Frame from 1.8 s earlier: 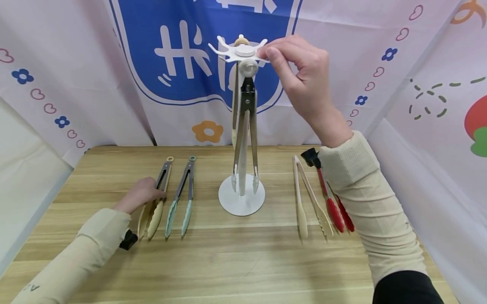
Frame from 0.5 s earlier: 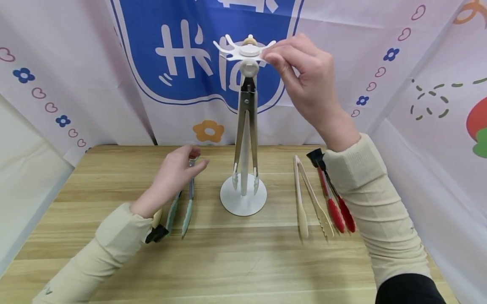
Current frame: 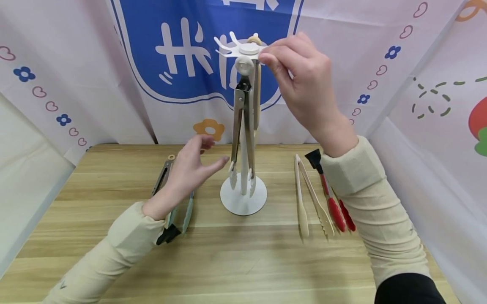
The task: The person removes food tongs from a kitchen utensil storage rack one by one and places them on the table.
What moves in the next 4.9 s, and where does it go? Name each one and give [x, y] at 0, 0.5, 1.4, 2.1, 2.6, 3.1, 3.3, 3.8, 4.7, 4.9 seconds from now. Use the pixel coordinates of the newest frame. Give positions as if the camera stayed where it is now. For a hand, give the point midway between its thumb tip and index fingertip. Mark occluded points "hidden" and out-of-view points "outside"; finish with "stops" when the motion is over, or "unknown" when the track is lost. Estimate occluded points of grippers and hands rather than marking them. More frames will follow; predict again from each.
long white-tipped steel tongs: [243, 127] [243, 127] [234, 129] [231, 129] [229, 129] [224, 127] [220, 126] [201, 125] [162, 127] [154, 126]
left hand: [215, 150] [224, 149] [230, 146] [228, 146] [227, 146] [223, 144] [219, 143] [201, 143] [164, 141] [155, 140]
right hand: [253, 58] [248, 61] [240, 61] [239, 61] unknown

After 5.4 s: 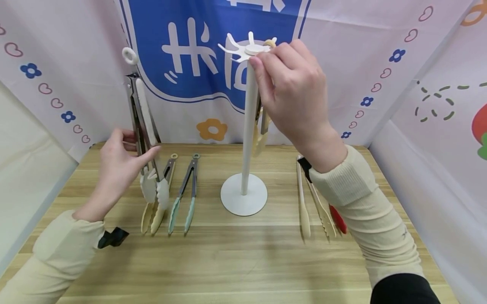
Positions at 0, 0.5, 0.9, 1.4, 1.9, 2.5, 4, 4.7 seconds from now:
long white-tipped steel tongs: [145, 132] [131, 141] [126, 154] [122, 171] [123, 181] [124, 193] [134, 200] [134, 200]
left hand: [142, 142] [127, 147] [122, 154] [122, 171] [123, 182] [122, 191] [137, 193] [137, 191]

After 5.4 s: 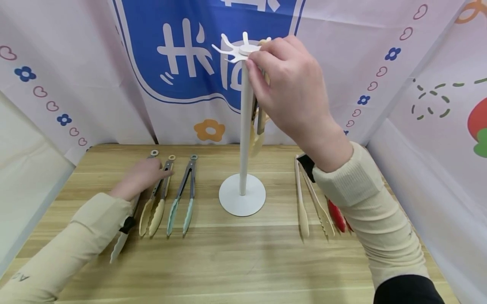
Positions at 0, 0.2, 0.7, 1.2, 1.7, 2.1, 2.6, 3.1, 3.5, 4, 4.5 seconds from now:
white utensil rack: [245, 125] [245, 125] [244, 127] [245, 128] [249, 129] [253, 129] [255, 128] [257, 128] stops
cream-handled steel tongs: [258, 108] [258, 108] [258, 108] [258, 108] [258, 108] [258, 108] [258, 108] [258, 108] [258, 108] [241, 103] [242, 103]
left hand: [162, 175] [176, 164] [195, 147] [201, 140] [208, 135] [211, 129] [215, 126] [216, 122] [223, 117] [232, 110] [237, 109]
right hand: [245, 63] [244, 63] [244, 62] [252, 63] [264, 62] [272, 60] [277, 60] [279, 58] [285, 58] [286, 56] [287, 54]

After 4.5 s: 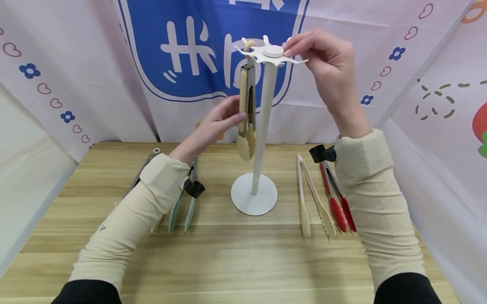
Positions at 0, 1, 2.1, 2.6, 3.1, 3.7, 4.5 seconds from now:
cream-handled steel tongs: [247, 101] [243, 104] [236, 94] [219, 97] [205, 107] [190, 117] [165, 125]
left hand: [240, 108] [238, 113] [232, 103] [217, 104] [202, 114] [187, 125] [162, 130]

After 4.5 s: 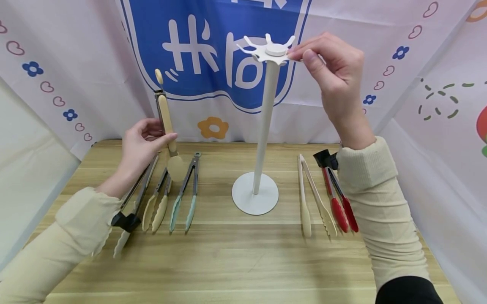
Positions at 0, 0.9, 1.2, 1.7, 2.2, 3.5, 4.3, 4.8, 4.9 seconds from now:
cream-handled steel tongs: [167, 124] [134, 126] [120, 125] [104, 124] [98, 131] [105, 172] [113, 182] [117, 183] [117, 183]
left hand: [164, 129] [134, 131] [120, 131] [103, 128] [97, 133] [106, 170] [114, 180] [117, 183] [117, 183]

